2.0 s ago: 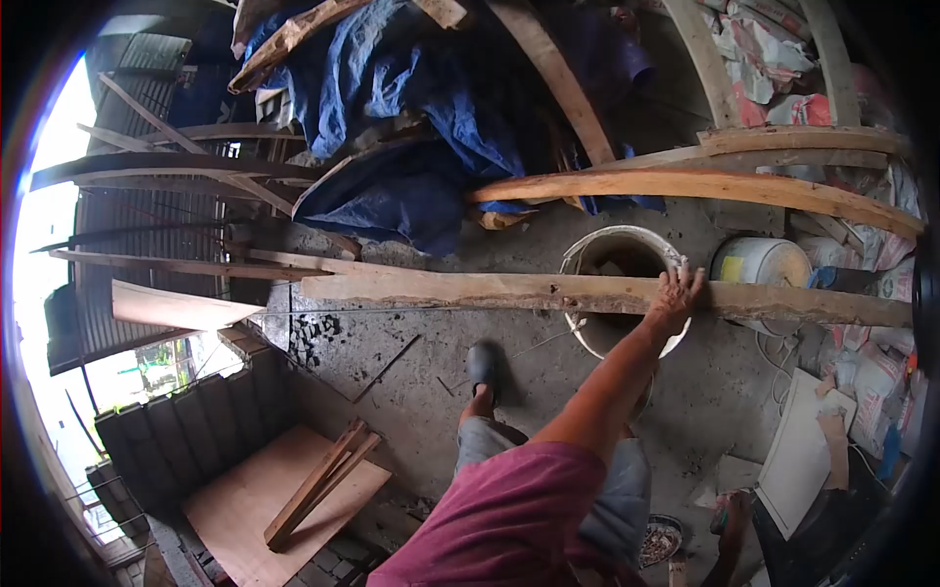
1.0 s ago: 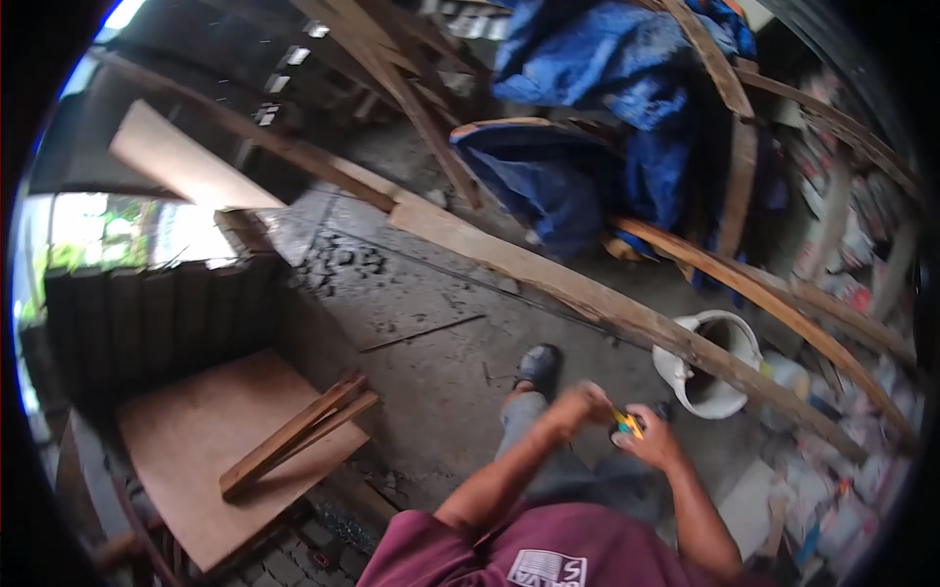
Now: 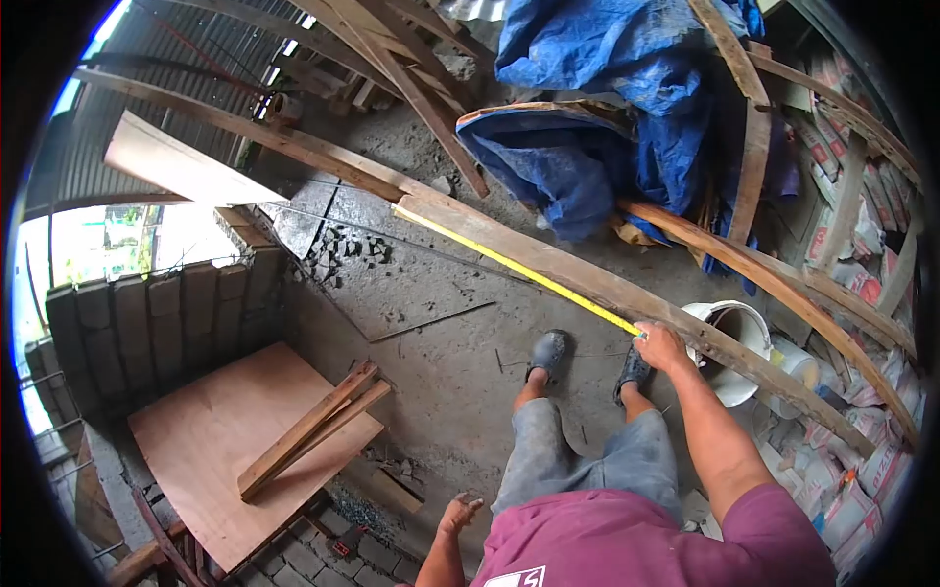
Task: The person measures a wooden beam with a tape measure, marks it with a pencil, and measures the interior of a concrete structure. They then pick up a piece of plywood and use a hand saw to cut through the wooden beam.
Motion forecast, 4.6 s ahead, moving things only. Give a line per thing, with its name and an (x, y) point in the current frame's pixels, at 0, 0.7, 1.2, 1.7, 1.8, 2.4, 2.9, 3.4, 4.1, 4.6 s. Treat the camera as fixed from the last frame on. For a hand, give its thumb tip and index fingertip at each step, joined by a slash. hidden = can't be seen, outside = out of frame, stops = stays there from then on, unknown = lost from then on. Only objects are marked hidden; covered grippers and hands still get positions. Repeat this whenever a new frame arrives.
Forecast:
tape measure with yellow blade: (646, 338) (700, 343) (720, 350) stops
left hand: (483, 497)/(467, 491) (466, 437)/(455, 427) (552, 407)/(534, 393) (549, 427)/(533, 415) (546, 429)/(529, 418) (549, 411)/(535, 402) (644, 313)/(638, 314) (669, 305)/(661, 302) (678, 302)/(672, 292) (658, 299)/(660, 298)
right hand: (638, 341)/(639, 326) (698, 346)/(695, 332) (720, 354)/(718, 340) stops

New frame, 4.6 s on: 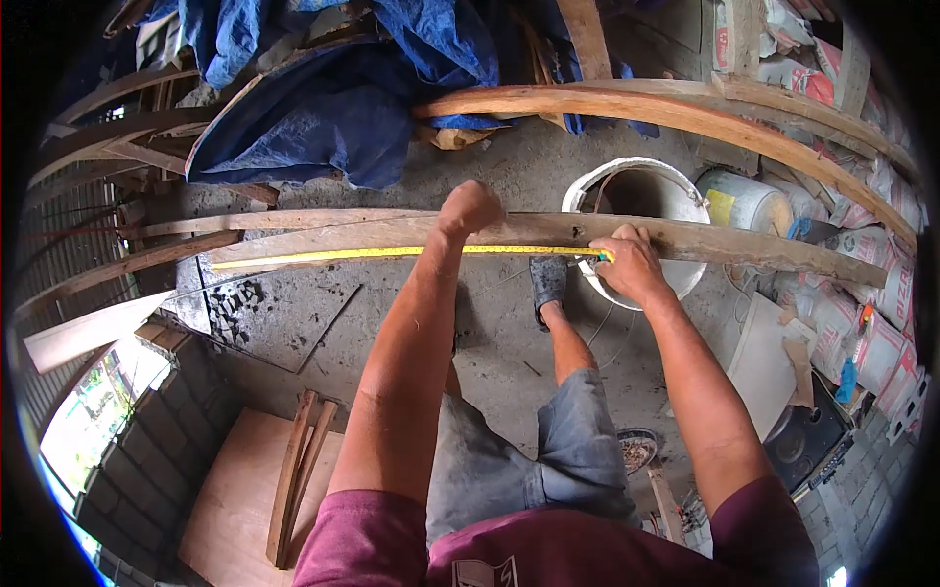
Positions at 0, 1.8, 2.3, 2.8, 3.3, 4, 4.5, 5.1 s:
tape measure with yellow blade: (607, 257) (653, 538) (770, 518) (824, 458) (804, 478) (771, 505) (768, 508) (690, 583)
yellow pencil: hidden hidden hidden (819, 497) (819, 497) (821, 497) (828, 526) hidden
left hand: (481, 218)/(485, 215) (690, 459)/(695, 442) (782, 515)/(768, 513) (833, 450)/(826, 452) (761, 486)/(753, 488) (777, 493)/(770, 494) (762, 512)/(777, 500) (682, 580)/(687, 571)
right hand: (604, 265)/(597, 246) (659, 570)/(669, 542) (775, 522)/(771, 507) (807, 519)/(804, 516) (814, 489)/(805, 491) (816, 488)/(811, 488) (830, 504)/(826, 500) outside/(690, 584)

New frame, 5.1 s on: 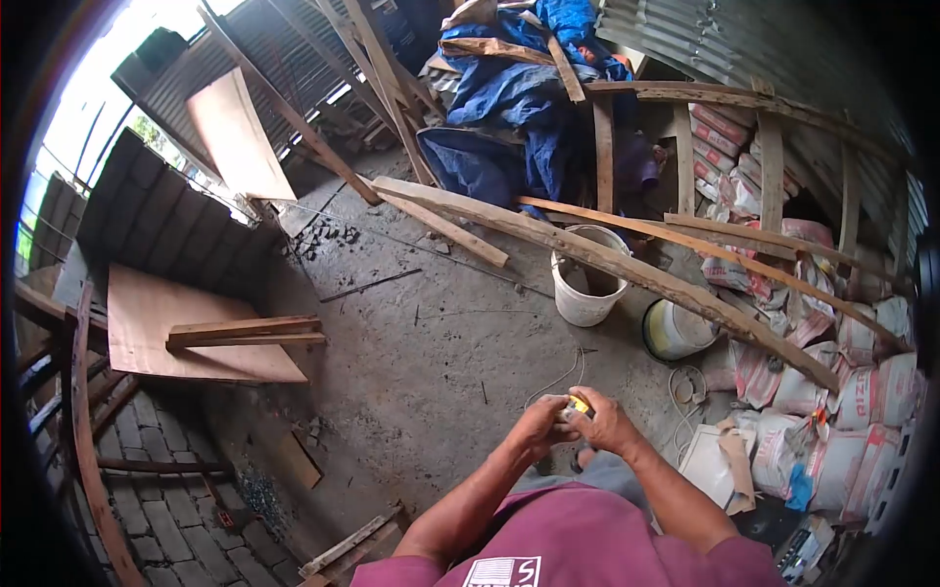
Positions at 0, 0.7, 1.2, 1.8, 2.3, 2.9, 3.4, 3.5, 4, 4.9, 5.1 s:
tape measure with yellow blade: (579, 409) (678, 305) (512, 207) (451, 183) (454, 184) (543, 210) (556, 219) (556, 220) (557, 225) stops
left hand: (567, 398)/(575, 401) (430, 238)/(428, 242) (423, 266)/(421, 278) (388, 281)/(383, 294) (414, 250)/(409, 262) (473, 242)/(471, 243) (549, 227)/(548, 215) (550, 228)/(548, 216) (550, 236)/(548, 216) (547, 240)/(550, 232) (548, 237)/(549, 230)
right hand: (569, 413)/(578, 389) (679, 335)/(665, 322) (506, 211)/(511, 208) (447, 184)/(454, 186) (449, 184)/(453, 187) (540, 212)/(545, 208) (553, 221)/(558, 214) (554, 220)/(559, 213) (546, 191)/(546, 190) (530, 205)/(532, 210) (529, 206)/(531, 210)

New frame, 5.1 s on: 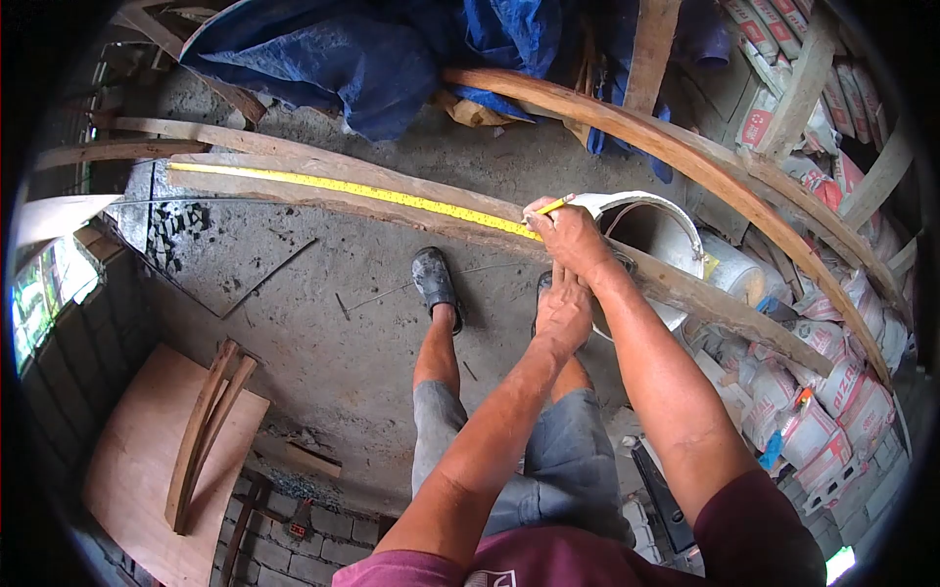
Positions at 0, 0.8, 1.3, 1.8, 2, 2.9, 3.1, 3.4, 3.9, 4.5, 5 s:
tape measure with yellow blade: (618, 264) (617, 264) (617, 264) (619, 265) (599, 261) (563, 567) outside outside outside (279, 566) (258, 581)
yellow pencil: (551, 207) (557, 207) (552, 207) (562, 202) (602, 213) (583, 554) outside outside outside (277, 554) (261, 562)
left hand: (584, 297)/(582, 266) (577, 298)/(582, 263) (578, 301)/(580, 281) (577, 297)/(582, 262) (573, 290)/(579, 247) (337, 525)/(348, 516) (364, 561)/(373, 553) outside/(385, 578) outside/(340, 585) (304, 568)/(303, 564) (273, 564)/(274, 563)
right hand: (533, 216)/(534, 213) (537, 206)/(534, 201) (532, 212)/(532, 206) (544, 203)/(538, 191) (585, 217)/(585, 198) (571, 571)/(555, 530) outside/(542, 573) outside outside/(339, 586) (285, 557)/(283, 549) (268, 558)/(258, 550)

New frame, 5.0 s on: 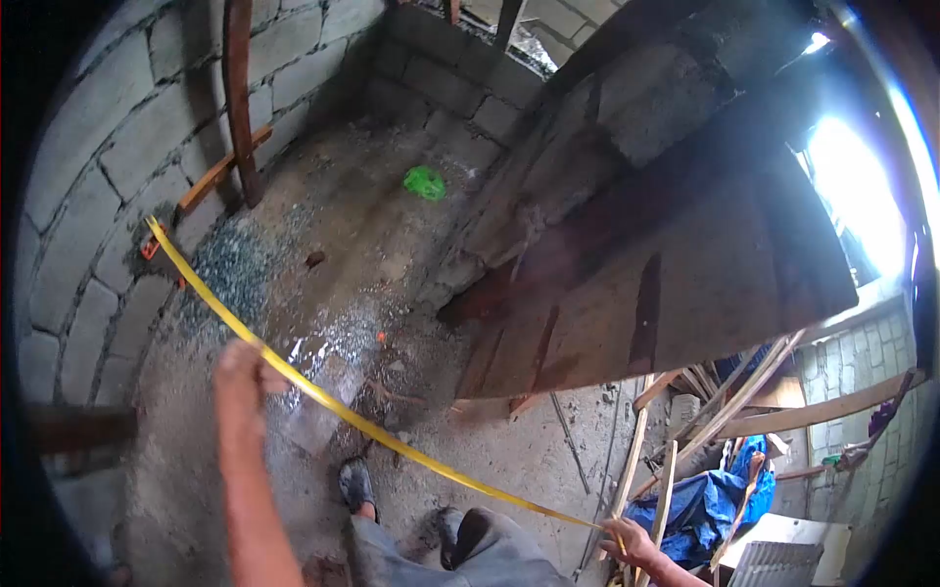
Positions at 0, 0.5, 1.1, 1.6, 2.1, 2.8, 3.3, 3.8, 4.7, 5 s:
tape measure with yellow blade: (611, 536) (602, 514) (606, 30) (786, 296) (826, 223) (827, 255) (832, 248) (850, 245) (875, 243) (855, 255)
yellow pencil: (621, 544) (629, 531) (655, 483) (797, 361) (804, 360) (840, 327) (852, 314) (869, 304) (893, 290) (887, 262)
left hand: (256, 344)/(263, 353) (275, 48)/(280, 56) outside outside outside outside outside outside outside outside
right hand: (600, 548)/(604, 526) (582, 538)/(581, 533) (634, 439)/(652, 429) (774, 317)/(760, 332) (780, 322)/(764, 338) (807, 292)/(774, 316) (816, 281)/(789, 296) (830, 389)/(805, 385) (859, 258)/(838, 278) (849, 230)/(831, 251)

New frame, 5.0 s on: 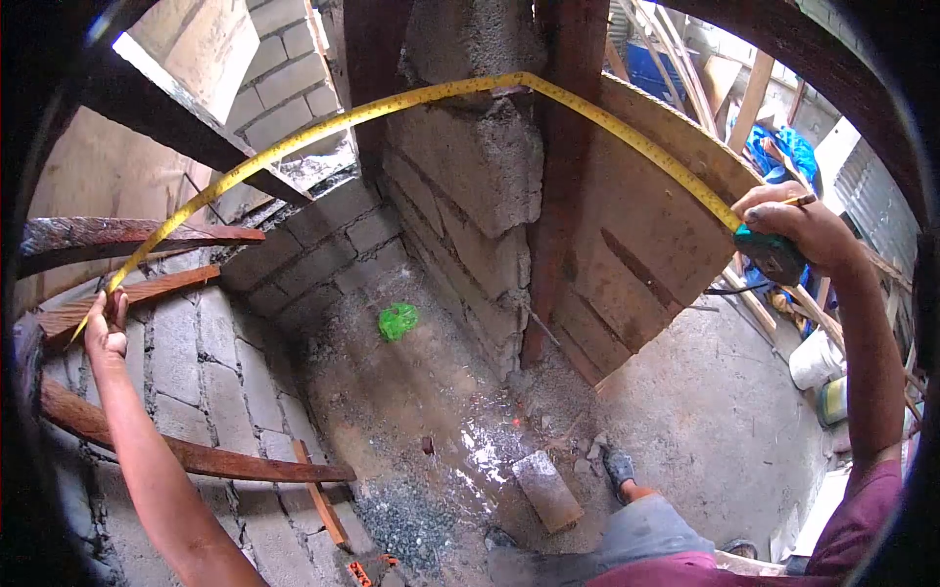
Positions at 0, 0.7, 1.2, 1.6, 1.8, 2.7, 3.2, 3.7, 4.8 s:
tape measure with yellow blade: (768, 254) (752, 246) (752, 244) (752, 244) (754, 246) (651, 506) (537, 463) (443, 370) (424, 261)
left hand: (104, 289)/(110, 286) (108, 288)/(113, 285) (103, 288)/(110, 285) (102, 289)/(109, 286) (102, 291)/(109, 288) (204, 326)/(209, 324) (237, 313)/(242, 315) (246, 277)/(248, 278) (235, 250)/(241, 244)
right hand: (753, 220)/(744, 228) (737, 211)/(729, 219) (736, 211)/(728, 218) (737, 213)/(730, 216) (738, 213)/(730, 215) (775, 417)/(770, 411) (603, 460)/(601, 457) (459, 364)/(458, 362) (404, 239)/(410, 246)

